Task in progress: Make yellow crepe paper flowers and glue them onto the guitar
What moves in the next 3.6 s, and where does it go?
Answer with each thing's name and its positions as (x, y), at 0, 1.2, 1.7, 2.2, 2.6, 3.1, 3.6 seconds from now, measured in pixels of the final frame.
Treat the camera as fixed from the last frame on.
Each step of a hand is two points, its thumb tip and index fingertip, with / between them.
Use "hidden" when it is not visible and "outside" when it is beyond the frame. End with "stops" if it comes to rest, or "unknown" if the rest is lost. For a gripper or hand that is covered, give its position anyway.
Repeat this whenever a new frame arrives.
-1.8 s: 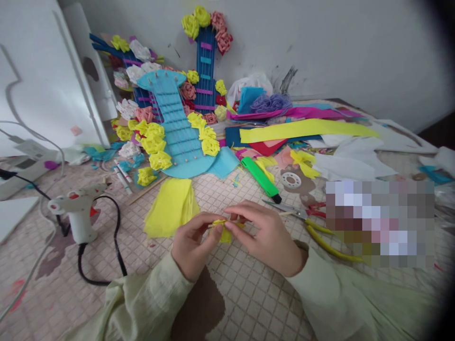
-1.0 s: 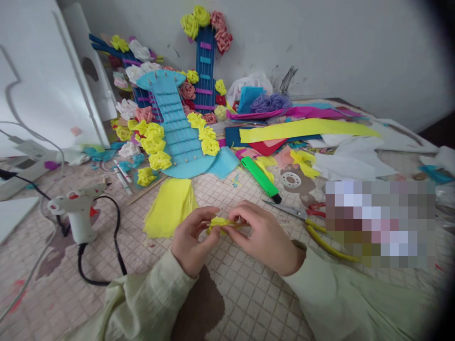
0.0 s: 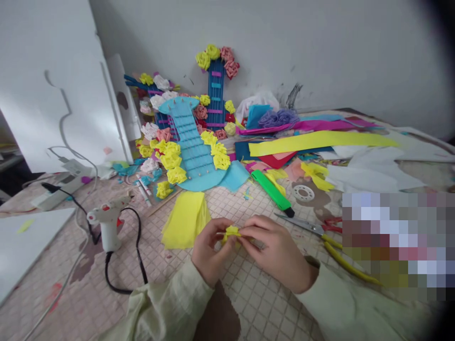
yellow crepe paper flower: (231, 233) (236, 236) (237, 237) (238, 234) (238, 227) (241, 230) (242, 231)
white hot glue gun: (108, 219) (108, 219) (96, 220) (78, 222) (211, 283) (210, 276) (209, 273)
thin wooden stick: (248, 237) (257, 231) (259, 232) (260, 230) stops
left hand: (235, 237)/(232, 226) (172, 235)/(163, 219) unknown
right hand: (243, 237)/(238, 240) (248, 232)/(244, 237) stops

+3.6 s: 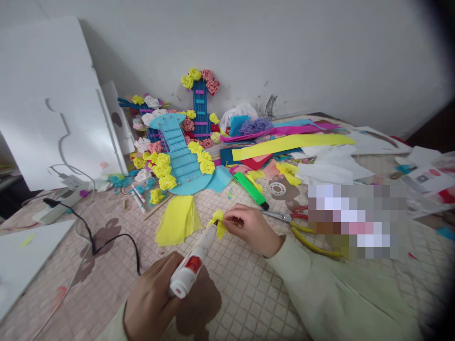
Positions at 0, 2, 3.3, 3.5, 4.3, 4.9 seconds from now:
yellow crepe paper flower: (220, 223) (217, 226) (216, 231) (216, 232) (215, 230) (217, 233)
white hot glue gun: (194, 260) (103, 228) stops
thin wooden stick: (235, 220) (234, 220) (231, 226) (231, 228) (231, 229) (234, 233)
left hand: (188, 282)/(185, 286) (182, 239)/(180, 224) (215, 230)/(217, 230) (211, 230)/(216, 229) (221, 240)/(218, 231) (224, 244)/(221, 233)
right hand: (224, 222)/(223, 227) (226, 223)/(224, 227) (225, 229)/(221, 231) (224, 231)/(220, 232) (226, 232)/(222, 232) (226, 236)/(225, 235)

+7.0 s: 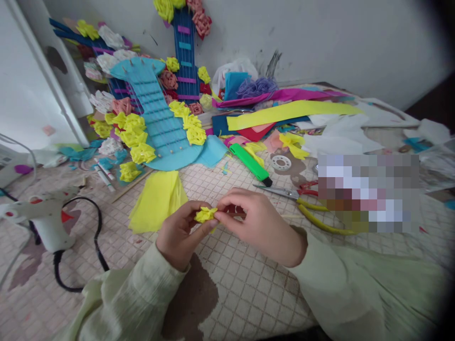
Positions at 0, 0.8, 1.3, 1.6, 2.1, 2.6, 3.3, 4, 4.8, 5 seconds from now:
yellow crepe paper flower: (206, 215) (207, 212) (201, 214) (196, 209) (197, 214) (204, 223) (204, 222) (205, 223) stops
thin wooden stick: (233, 212) (260, 183) (223, 203) (213, 196) (214, 206) (214, 213) (203, 210) stops
left hand: (215, 222)/(211, 211) (212, 218)/(205, 206) (210, 217)/(208, 209) (192, 207)/(197, 207) (201, 211)/(200, 211) (198, 209)/(200, 218) (201, 210)/(203, 210) (200, 208)/(207, 211) (204, 214)/(207, 212) (206, 216)/(208, 213)
right hand: (219, 215)/(217, 217) (234, 199)/(237, 195) (205, 209)/(211, 212) (197, 202)/(203, 207) (205, 208)/(208, 214) (214, 212)/(210, 219) (217, 208)/(218, 214) (212, 212)/(200, 213) (208, 211)/(209, 220) (209, 211)/(211, 219)

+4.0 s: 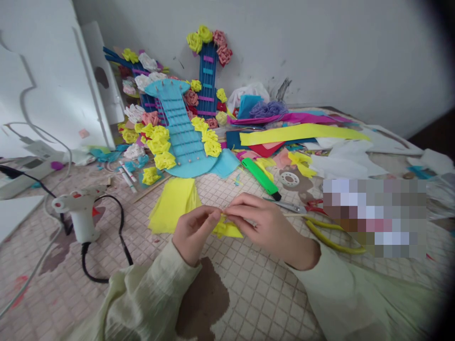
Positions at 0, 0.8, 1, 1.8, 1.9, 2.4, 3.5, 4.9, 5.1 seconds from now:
yellow crepe paper flower: (224, 227) (225, 227) (226, 228) (227, 231) (228, 230) (229, 226) (227, 220) stops
white hot glue gun: (80, 208) (80, 208) (80, 208) (80, 208) (80, 208) (80, 208) (80, 208) hidden (157, 263)
thin wooden stick: (225, 213) (224, 216) (225, 216) (233, 217) (234, 216) (235, 215) (230, 211) (243, 209) (242, 211)
left hand: (220, 214)/(225, 217) (222, 220)/(223, 218) (224, 221)/(225, 219) (223, 219)/(227, 224) (223, 219)/(226, 223) (223, 218)/(227, 220) (217, 211)/(217, 203) unknown
right hand: (231, 218)/(220, 218) (228, 217)/(226, 225) (228, 217)/(228, 224) (229, 218)/(231, 228) (229, 218)/(231, 227) (231, 218)/(228, 223) (234, 213)/(232, 222) (237, 209)/(236, 220) (236, 210)/(235, 220)

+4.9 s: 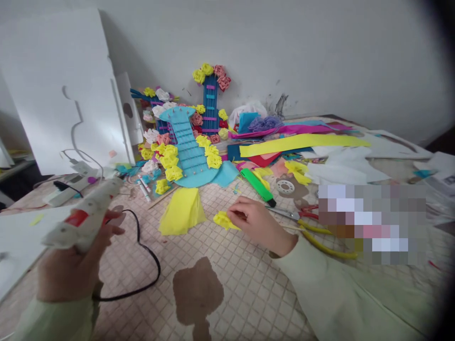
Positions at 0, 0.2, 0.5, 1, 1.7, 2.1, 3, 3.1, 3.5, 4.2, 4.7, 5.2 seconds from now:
white hot glue gun: hidden (164, 254) (199, 257) (205, 255) (204, 258) (204, 257) (109, 220) (110, 219) stops

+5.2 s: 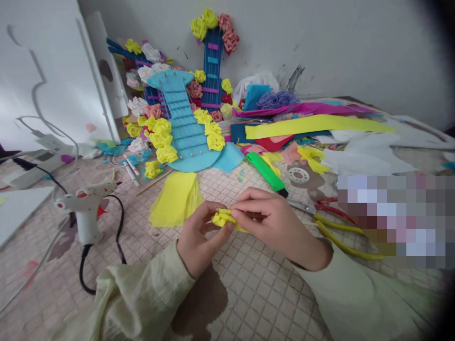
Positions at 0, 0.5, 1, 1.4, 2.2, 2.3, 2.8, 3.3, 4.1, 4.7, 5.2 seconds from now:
yellow crepe paper flower: (224, 218) (228, 218) (226, 219) (225, 222) (223, 222) (223, 221) (210, 200) (227, 220) (230, 179) (234, 207) (236, 211)
thin wooden stick: (242, 211) (245, 211) (244, 213) (248, 217) (246, 217) (246, 215) (268, 197) (258, 206) (259, 176) (277, 223) (272, 225)
left hand: (234, 223)/(228, 213) (234, 232)/(232, 213) (228, 226)/(232, 214) (228, 227)/(232, 214) (226, 227)/(231, 215) (227, 226)/(230, 213) (217, 209)/(209, 195) (235, 232)/(231, 212) (236, 192)/(232, 172) (230, 212)/(234, 204) (229, 214)/(234, 206)
right hand: (236, 213)/(231, 223) (238, 213)/(232, 217) (237, 217)/(233, 218) (234, 223)/(232, 219) (233, 222)/(231, 217) (232, 220)/(232, 216) (244, 206)/(243, 196) (239, 216)/(236, 199) (239, 187)/(238, 184) (248, 214)/(243, 219) (243, 216)/(232, 212)

